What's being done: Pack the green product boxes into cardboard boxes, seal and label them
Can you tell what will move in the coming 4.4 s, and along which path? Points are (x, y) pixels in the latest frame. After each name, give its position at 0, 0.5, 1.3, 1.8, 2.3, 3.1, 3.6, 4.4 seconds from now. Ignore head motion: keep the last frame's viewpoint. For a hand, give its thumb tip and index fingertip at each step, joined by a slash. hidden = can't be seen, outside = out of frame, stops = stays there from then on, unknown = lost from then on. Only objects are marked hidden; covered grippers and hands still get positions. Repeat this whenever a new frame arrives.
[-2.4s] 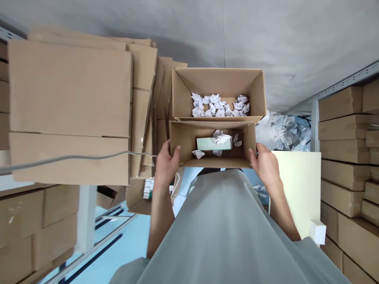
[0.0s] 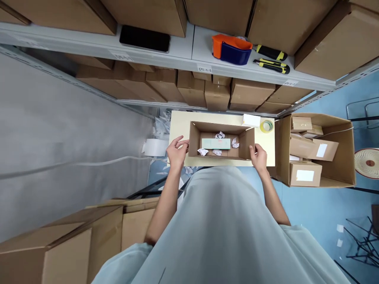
small cardboard shipping box: (221, 141) (218, 142) (213, 138) (213, 136) (213, 136) (211, 144) (213, 134) (213, 137)
crumpled white paper wad: (220, 136) (212, 131) stops
left hand: (187, 144)/(183, 136) (185, 145)/(181, 137) (178, 139)/(173, 138) (180, 141)/(171, 137) (179, 140)/(169, 136) (181, 145)/(176, 144) (184, 144)/(185, 141) (200, 145)/(195, 143)
right hand: (250, 146)/(254, 152) (247, 145)/(251, 151) (241, 135)/(246, 131) (237, 117)/(238, 120) (237, 117)/(239, 121) (232, 159)/(232, 149) (231, 132)/(237, 119) (236, 152)/(237, 141)

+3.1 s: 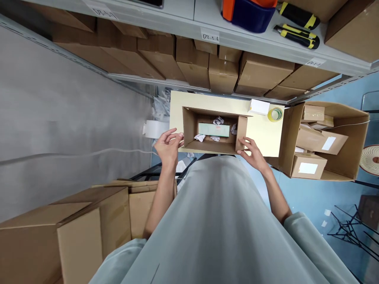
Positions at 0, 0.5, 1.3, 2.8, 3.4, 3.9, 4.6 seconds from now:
small cardboard shipping box: (214, 132) (217, 121) (217, 124) stops
left hand: (182, 132)/(177, 129) (185, 131)/(186, 127) (203, 133)/(197, 130) (192, 129)/(187, 123) (181, 120)/(183, 123) (198, 129)/(187, 114) (196, 124)/(193, 116)
right hand: (237, 150)/(237, 139) (238, 120)/(245, 106) (242, 143)/(243, 131) (240, 126)/(247, 125) (239, 125)/(246, 123) (236, 124)/(255, 108) (240, 126)/(243, 119)

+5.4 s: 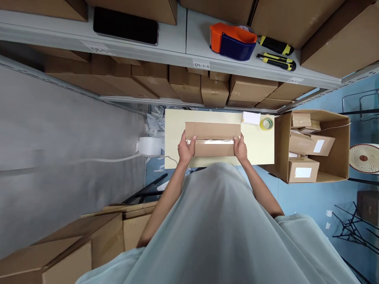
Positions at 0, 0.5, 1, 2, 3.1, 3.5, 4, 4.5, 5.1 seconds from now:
orange and blue tape dispenser: (233, 42) (233, 42) (233, 42) (230, 69) (210, 150) (206, 151) (203, 150) (205, 140) (200, 137)
left hand: (195, 136)/(188, 128) (193, 137)/(185, 131) (195, 124)/(190, 113) (207, 91)/(203, 78) (183, 155)/(186, 146) (179, 153)/(179, 139) (181, 146)/(173, 128) (173, 141)/(166, 129) (173, 141)/(165, 131)
right hand: (235, 137)/(239, 132) (236, 138)/(238, 133) (238, 130)/(243, 120) (227, 81)/(232, 76) (208, 161)/(214, 156) (204, 163)/(212, 157) (204, 159)/(212, 152) (204, 150)/(219, 143) (198, 146)/(214, 141)

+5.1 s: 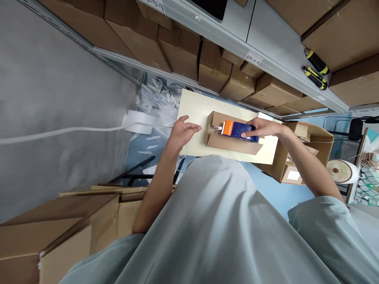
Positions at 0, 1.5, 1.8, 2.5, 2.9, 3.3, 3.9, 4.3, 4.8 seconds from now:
orange and blue tape dispenser: (240, 131) (235, 130) (234, 131) (234, 132) (238, 134) (256, 137) (285, 146) (280, 145) (272, 144)
right hand: (241, 139)/(248, 137) (236, 136)/(240, 135) (234, 138)/(241, 137) (230, 138)/(239, 137) (230, 140)/(238, 140) (250, 143)/(258, 144) (286, 151)/(284, 151) (281, 151)/(278, 149) (269, 148)/(275, 151)

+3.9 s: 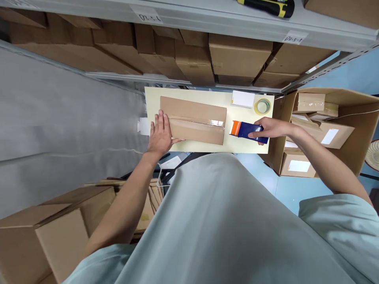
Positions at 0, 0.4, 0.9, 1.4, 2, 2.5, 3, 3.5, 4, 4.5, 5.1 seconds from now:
small cardboard shipping box: (193, 121) (193, 121) (194, 122) (194, 122) (193, 122) (186, 125) (186, 125) (184, 122) (193, 122) (188, 120) (186, 118)
orange and blue tape dispenser: (248, 131) (249, 130) (243, 130) (235, 130) (243, 127) (208, 39) outside outside stops
left hand: (188, 134)/(166, 114) (189, 133)/(165, 114) (203, 132)/(178, 110) unknown
right hand: (245, 139)/(254, 138) (247, 138)/(253, 136) (239, 136)/(249, 138) (235, 137)/(239, 136) (239, 132)/(246, 132) (207, 61)/(216, 53) outside (210, 117)/(222, 100) (223, 123)/(229, 115) (216, 120)/(228, 115) (205, 119)/(216, 106)

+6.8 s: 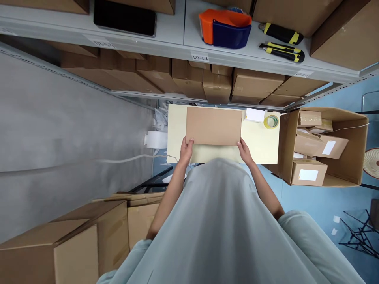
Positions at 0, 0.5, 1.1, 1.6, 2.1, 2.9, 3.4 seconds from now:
right hand: (238, 141)/(237, 134) (244, 135)/(247, 123) (241, 129)/(243, 118) (241, 148)/(240, 141) (243, 145)/(240, 142) (251, 118)/(247, 116) (252, 119)/(248, 116)

